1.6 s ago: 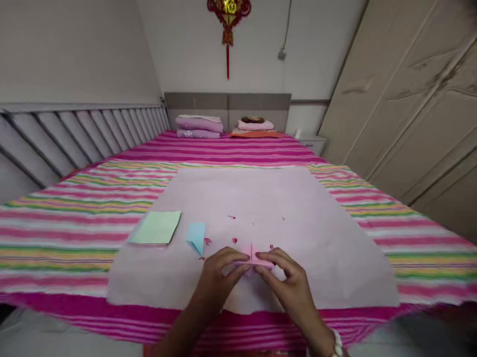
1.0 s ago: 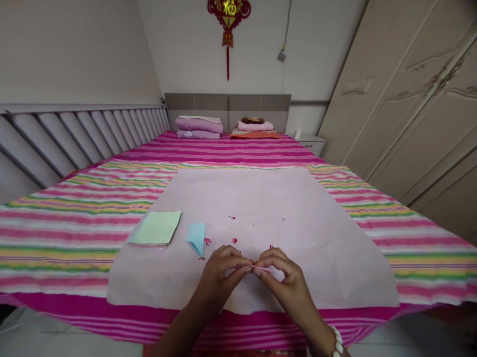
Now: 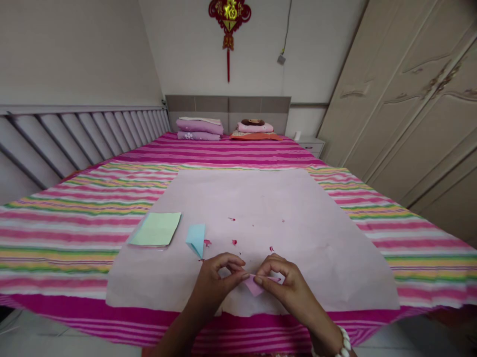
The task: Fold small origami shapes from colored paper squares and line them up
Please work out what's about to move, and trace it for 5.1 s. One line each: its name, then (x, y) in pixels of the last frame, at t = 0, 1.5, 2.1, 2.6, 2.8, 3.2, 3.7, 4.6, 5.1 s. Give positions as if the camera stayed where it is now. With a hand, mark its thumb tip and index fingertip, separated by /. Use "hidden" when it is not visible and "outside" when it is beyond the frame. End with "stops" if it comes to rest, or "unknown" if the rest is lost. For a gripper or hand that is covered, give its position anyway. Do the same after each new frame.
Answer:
pink origami paper: (254, 284) (255, 275) (253, 261) (253, 262) (253, 263) (252, 269) (253, 275) (247, 264) (252, 265)
left hand: (247, 274)/(244, 267) (248, 271)/(241, 271) (257, 266)/(252, 250) (248, 264)/(250, 255) (247, 258)/(248, 255) (251, 257)/(250, 253) (252, 258)/(252, 261) (244, 249)/(243, 261) (246, 262)/(245, 267)
right hand: (254, 275)/(259, 286) (256, 268)/(253, 266) (260, 259)/(253, 259) (262, 262)/(255, 258) (263, 264)/(254, 258) (265, 274)/(251, 265) (253, 263)/(254, 267) (247, 268)/(248, 277) (259, 263)/(261, 270)

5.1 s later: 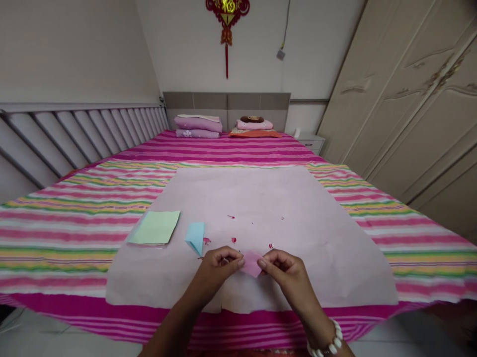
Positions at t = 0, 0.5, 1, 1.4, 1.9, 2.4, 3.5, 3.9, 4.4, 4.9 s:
pink origami paper: (252, 263) (254, 272) (252, 259) (253, 256) (254, 262) (256, 264) (253, 257) (254, 250) (261, 264) (257, 260)
left hand: (246, 260)/(245, 264) (249, 260)/(245, 268) (248, 254)/(244, 265) (247, 255)/(247, 257) (248, 262)/(248, 259) (247, 262)/(253, 261) (249, 250)/(249, 263) (253, 256)/(253, 261) (256, 264)/(254, 264) (242, 248)/(251, 249)
right hand: (258, 260)/(260, 267) (257, 260)/(261, 268) (256, 260)/(259, 267) (259, 259)/(263, 261) (260, 261)/(263, 257) (265, 266)/(264, 262) (258, 257)/(257, 266) (260, 256)/(265, 266) (262, 266)/(257, 248) (259, 260)/(261, 263)

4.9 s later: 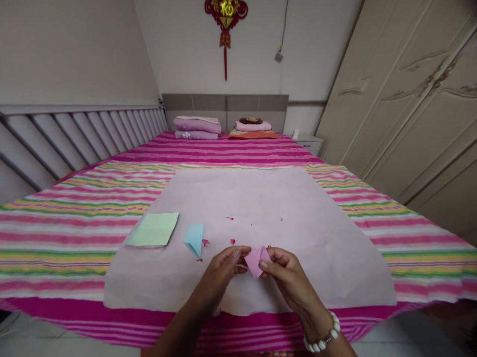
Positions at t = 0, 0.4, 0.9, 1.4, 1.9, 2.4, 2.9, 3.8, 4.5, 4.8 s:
left hand: (241, 250)/(251, 250) (254, 263)/(256, 262) (247, 260)/(253, 264) (255, 264)/(253, 262) (244, 255)/(243, 266) (249, 259)/(252, 264) (249, 266)/(245, 268) (250, 265)/(253, 256) (253, 260)/(243, 245) (250, 256)/(248, 250)
right hand: (259, 261)/(261, 264) (255, 264)/(257, 264) (262, 266)/(259, 262) (253, 265)/(255, 267) (256, 261)/(259, 264) (260, 259)/(261, 265) (257, 260)/(257, 267) (255, 262)/(251, 257) (256, 262)/(254, 251) (249, 264)/(250, 262)

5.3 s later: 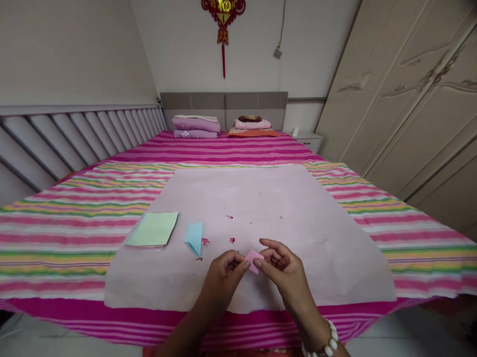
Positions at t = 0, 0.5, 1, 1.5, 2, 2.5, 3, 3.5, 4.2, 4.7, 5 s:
pink origami paper: (253, 261) (254, 258) (254, 260) (255, 262) (253, 270) (252, 266) (253, 261) (253, 262) (259, 272) (252, 266) (250, 265)
left hand: (250, 261)/(251, 270) (250, 261)/(251, 270) (251, 264)/(250, 257) (255, 265)/(249, 261) (257, 265)/(249, 265) (252, 262)/(250, 268) (254, 265)/(243, 252) (251, 260)/(241, 238) (257, 273)/(257, 272) (250, 264)/(252, 264) (253, 264)/(247, 267)
right hand: (255, 259)/(259, 243) (257, 256)/(258, 258) (255, 263)/(257, 254) (256, 267)/(257, 257) (252, 267)/(253, 267) (256, 269)/(255, 269) (254, 263)/(258, 247) (257, 261)/(260, 239) (258, 271)/(257, 267) (255, 266)/(258, 267) (253, 263)/(250, 262)

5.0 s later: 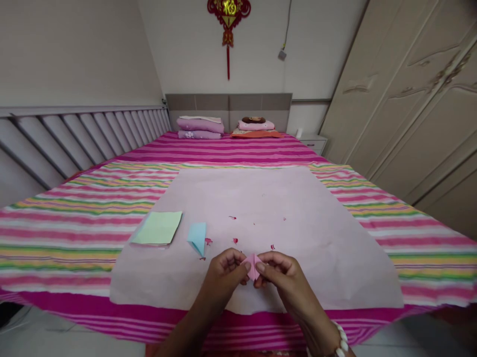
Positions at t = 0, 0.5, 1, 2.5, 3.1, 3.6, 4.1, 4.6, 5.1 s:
pink origami paper: (253, 266) (256, 271) (256, 273) (256, 247) (264, 232) (260, 225) (256, 228) stops
left hand: (255, 265)/(250, 268) (257, 267)/(257, 266) (256, 267)/(249, 270) (249, 241)/(252, 239) (260, 230)/(264, 232) (259, 221)/(264, 225) (253, 224)/(256, 228) (249, 228)/(252, 228) (251, 233)/(259, 234)
right hand: (256, 264)/(252, 263) (258, 266)/(261, 266) (258, 271)/(258, 269) (263, 240)/(263, 244) (267, 225)/(266, 234) (261, 222)/(262, 225) (262, 223)/(262, 225) (262, 227)/(259, 230) (262, 232)/(258, 233)

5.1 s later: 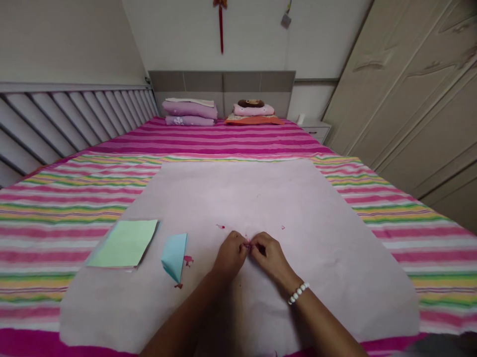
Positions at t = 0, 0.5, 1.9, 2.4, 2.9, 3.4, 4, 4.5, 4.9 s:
pink origami paper: (248, 246) (249, 247) (250, 242) (256, 231) (311, 181) (317, 184) (315, 189) stops
folded light blue paper: (174, 256) (174, 256) (174, 256) (174, 256) (174, 256) (174, 256) (174, 256) (195, 272) (214, 278)
left hand: (241, 247)/(251, 248) (242, 245)/(249, 248) (247, 243)/(253, 242) (246, 243)/(249, 231) unknown
right hand: (254, 247)/(249, 250) (257, 247)/(249, 248) (255, 243)/(251, 249) (267, 234)/(262, 239) (309, 183)/(311, 180) (315, 184)/(319, 183) (251, 250)/(249, 249) (205, 316)/(215, 261) (224, 305)/(226, 312)

